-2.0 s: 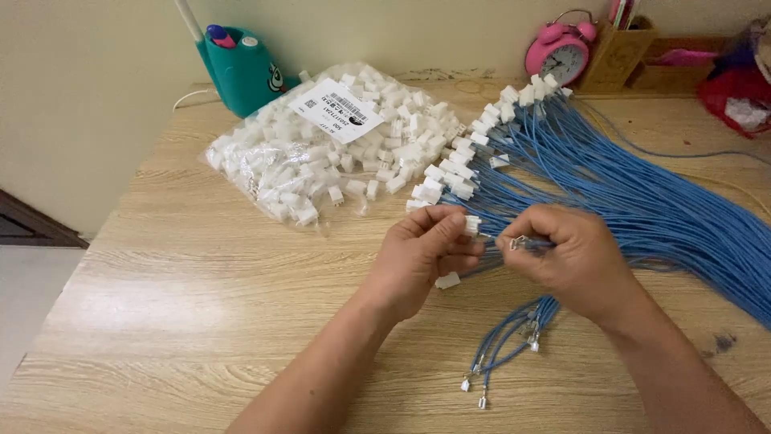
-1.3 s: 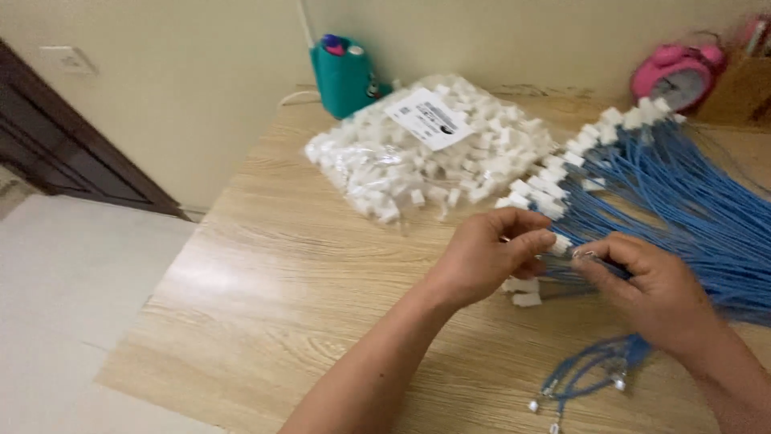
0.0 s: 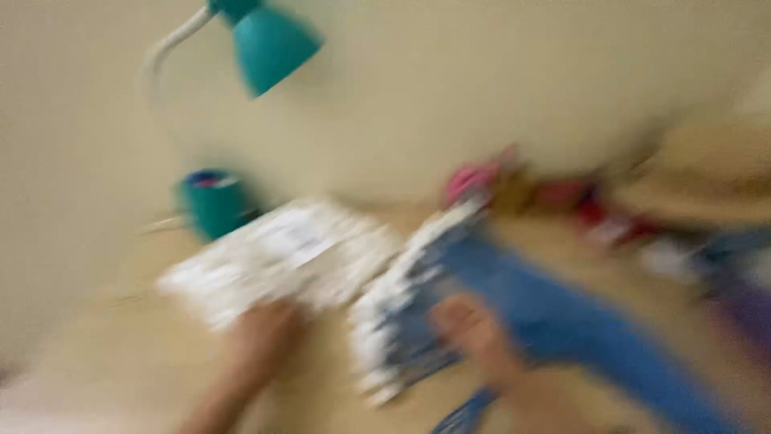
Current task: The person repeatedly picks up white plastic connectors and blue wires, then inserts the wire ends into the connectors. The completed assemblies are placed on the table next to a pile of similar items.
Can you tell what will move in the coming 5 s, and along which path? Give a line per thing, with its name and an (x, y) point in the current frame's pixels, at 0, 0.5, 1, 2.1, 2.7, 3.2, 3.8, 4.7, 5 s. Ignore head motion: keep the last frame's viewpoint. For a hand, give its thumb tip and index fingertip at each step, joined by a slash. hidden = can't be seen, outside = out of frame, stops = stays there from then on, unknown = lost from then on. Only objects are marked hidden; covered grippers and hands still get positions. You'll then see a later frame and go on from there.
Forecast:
white plastic connector: hidden hidden hidden hidden (411, 325) (420, 335) (415, 333) (425, 333) (424, 334)
blue wire with metal terminal: hidden hidden hidden (434, 342) (448, 326) (443, 335) stops
blue wire with metal terminal: hidden hidden hidden hidden (465, 301) (457, 310) (463, 314) (472, 316) (480, 318)
left hand: (290, 323)/(287, 332) (306, 334)/(302, 317) (336, 328)/(347, 308) (413, 329)/(418, 331) (412, 340)/(415, 306) (423, 348)/(426, 323) (429, 352)/(420, 321) (416, 340)/(425, 319) (417, 343)/(426, 321)

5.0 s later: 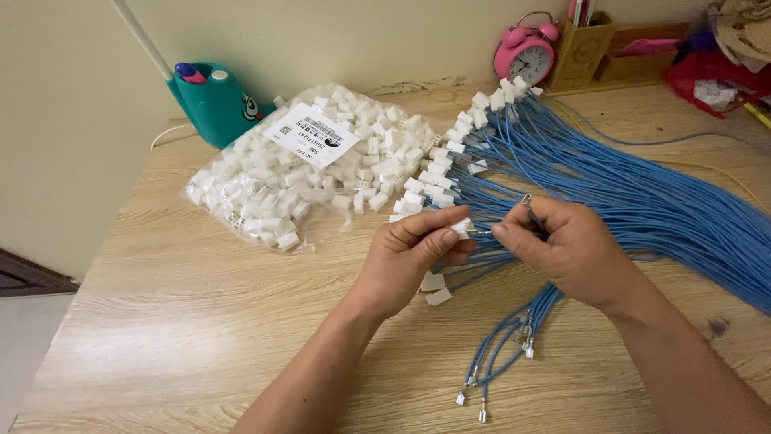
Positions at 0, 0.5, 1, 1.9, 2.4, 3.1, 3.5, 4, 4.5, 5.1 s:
white plastic connector: (463, 228) (457, 226) (461, 228) (462, 232) (432, 260) (432, 260) (432, 260) (432, 260) hidden hidden
white plastic connector: hidden hidden hidden hidden hidden hidden hidden hidden (417, 239) (427, 251)
white plastic connector: hidden hidden hidden hidden hidden hidden hidden hidden (411, 270) (410, 296)
blue wire with metal terminal: (530, 209) (501, 215) (516, 217) (491, 236) (522, 188) (500, 196) (498, 195) (496, 206) (463, 240) (449, 253)
left hand: (455, 237)/(466, 213) (447, 231)/(461, 211) (453, 236)/(465, 213) (462, 234)/(467, 215) (362, 197)/(363, 217) (349, 203)/(345, 216) (351, 210)/(349, 220) (330, 234)/(336, 217) (410, 240)/(421, 222) (426, 267)/(430, 237)
right hand: (498, 230)/(507, 241) (499, 233)/(503, 235) (497, 242)/(499, 236) (484, 241)/(483, 244) (508, 211)/(489, 202) (501, 215)/(484, 221) (502, 219)/(482, 213) (497, 222)/(478, 217) (471, 255)/(458, 235) (456, 264)/(451, 259)

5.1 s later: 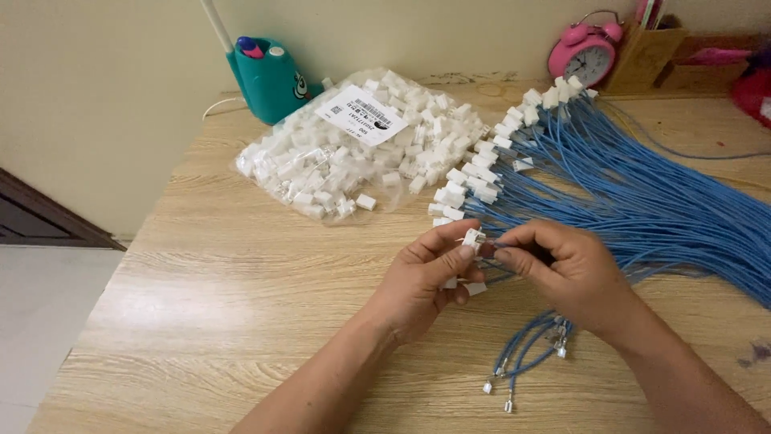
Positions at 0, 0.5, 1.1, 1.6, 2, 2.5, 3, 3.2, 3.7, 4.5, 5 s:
white plastic connector: (472, 240) (469, 250) (468, 248) (458, 238) (462, 240) (469, 247) (474, 250) (453, 235) (462, 240) (469, 245) (479, 253)
white plastic connector: (451, 282) (444, 279) (446, 278) (434, 271) (437, 275) (441, 280) (447, 284) (433, 269) (438, 278) (443, 283) (451, 292)
blue wire with metal terminal: (495, 244) (495, 240) (487, 247) (487, 254) (487, 255) (489, 259) (491, 261) (493, 256) (491, 256) (491, 257) (489, 263)
left hand: (470, 255)/(476, 227) (462, 237)/(474, 236) (459, 233)/(466, 233) (447, 231)/(453, 221) (449, 234)/(454, 226) (454, 236)/(458, 232) (463, 240)/(464, 236) (446, 233)/(443, 227) (450, 234)/(452, 234) (457, 240)/(456, 245) (467, 243)/(466, 246)
right hand: (501, 255)/(495, 250) (515, 233)/(501, 240) (499, 245)/(489, 244) (503, 258)/(503, 270) (501, 258)/(504, 275) (501, 259)/(506, 272) (501, 260)/(507, 272) (508, 267)/(515, 276) (506, 267)/(510, 267) (503, 263)/(509, 267) (489, 266)/(496, 268)

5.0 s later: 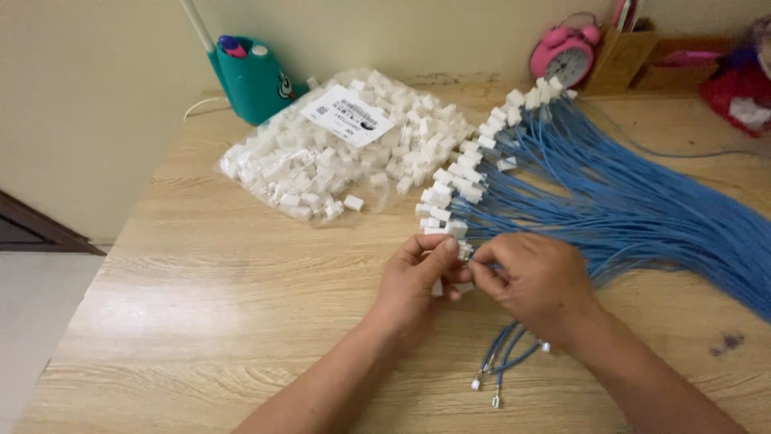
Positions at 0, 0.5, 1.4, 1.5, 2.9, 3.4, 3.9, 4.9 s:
white plastic connector: (437, 288) (432, 281) (415, 235) (415, 230) (461, 236) (462, 236) (466, 240) (461, 236)
blue wire with metal terminal: (490, 363) (490, 363) (490, 363) (493, 358) (481, 236) (481, 240) (484, 243) (477, 237)
left hand: (452, 240)/(451, 243) (445, 238)/(448, 239) (423, 253)/(415, 210) (426, 243)/(420, 210) (460, 246)/(467, 220) (458, 248)/(468, 221) (455, 240)/(467, 225) (451, 238)/(459, 222)
right hand: (474, 262)/(480, 264) (471, 259)/(471, 264) (508, 351)/(493, 325) (505, 359)/(498, 340) (495, 241)/(491, 243) (493, 239)/(499, 261) (494, 249)/(501, 261) (489, 242)/(486, 249)

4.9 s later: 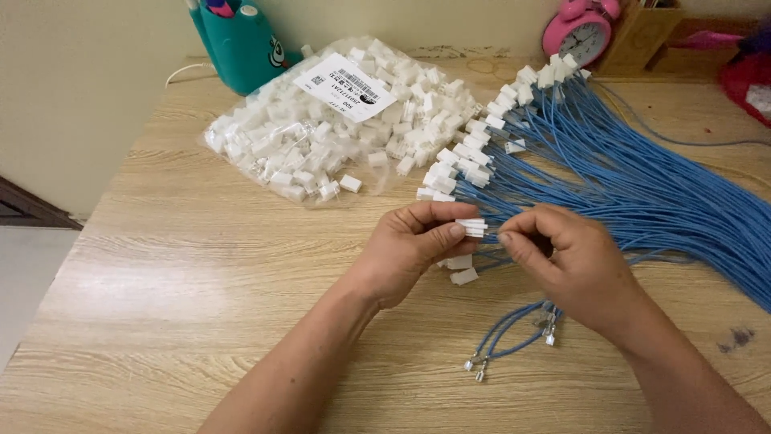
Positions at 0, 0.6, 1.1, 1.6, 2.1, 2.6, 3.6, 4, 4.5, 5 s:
white plastic connector: (471, 228) (479, 231) (460, 242) (460, 242) (460, 242) hidden hidden hidden hidden hidden
white plastic connector: (351, 183) (351, 183) hidden hidden hidden hidden hidden hidden (474, 228) (473, 220)
blue wire with metal terminal: (475, 356) (475, 356) (475, 356) (475, 356) (477, 360) (494, 278) (490, 230) (498, 225) (512, 226) (510, 225)
blue wire with metal terminal: hidden hidden hidden hidden hidden hidden (507, 218) (530, 216) (555, 217) (553, 216)
left hand: (462, 231)/(471, 214) (470, 232)/(474, 218) (344, 181)/(360, 169) (350, 198)/(360, 183) (386, 188)/(394, 167) (429, 204)/(452, 192) (468, 227)/(479, 225) (466, 222)/(482, 212) (482, 243)/(494, 216) (466, 232)/(484, 208)
right hand: (505, 238)/(501, 244) (498, 239)/(495, 244) (527, 313)/(521, 307) (520, 333)/(507, 318) (498, 366)/(488, 336) (494, 281)/(507, 284) (507, 231)/(499, 230) (509, 230)/(507, 229) (526, 227)/(526, 246) (525, 227)/(523, 245)

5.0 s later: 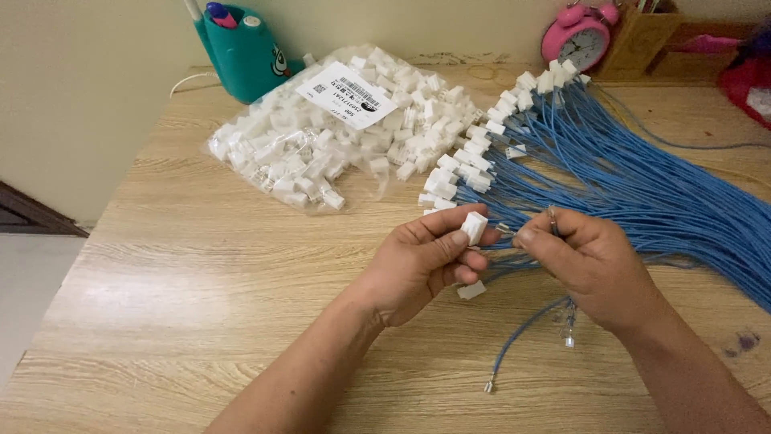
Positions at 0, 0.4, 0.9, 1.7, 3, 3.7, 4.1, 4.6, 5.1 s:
white plastic connector: (473, 227) (476, 230) (485, 248) (475, 230) (484, 240) (451, 334) stops
blue wire with metal terminal: (511, 231) (501, 239) (497, 238) (495, 245) (501, 249) (476, 325) stops
blue wire with metal terminal: (554, 222) (542, 227) (534, 227) (538, 232) (530, 237) (540, 217) (545, 207) (541, 207) (511, 227)
left hand: (467, 238)/(485, 214) (468, 237)/(484, 207) (489, 264)/(498, 239) (461, 227)/(465, 219) (474, 243)/(471, 229) (361, 178)/(375, 165) (355, 192)/(363, 166) (372, 176)/(373, 176) (426, 213)/(433, 182)
right hand: (526, 233)/(525, 251) (516, 242)/(516, 259) (507, 240)/(502, 256) (509, 250)/(514, 265) (503, 250)/(509, 260) (556, 208)/(529, 204) (552, 211)/(552, 213) (543, 219)/(537, 224) (519, 239)/(506, 238)

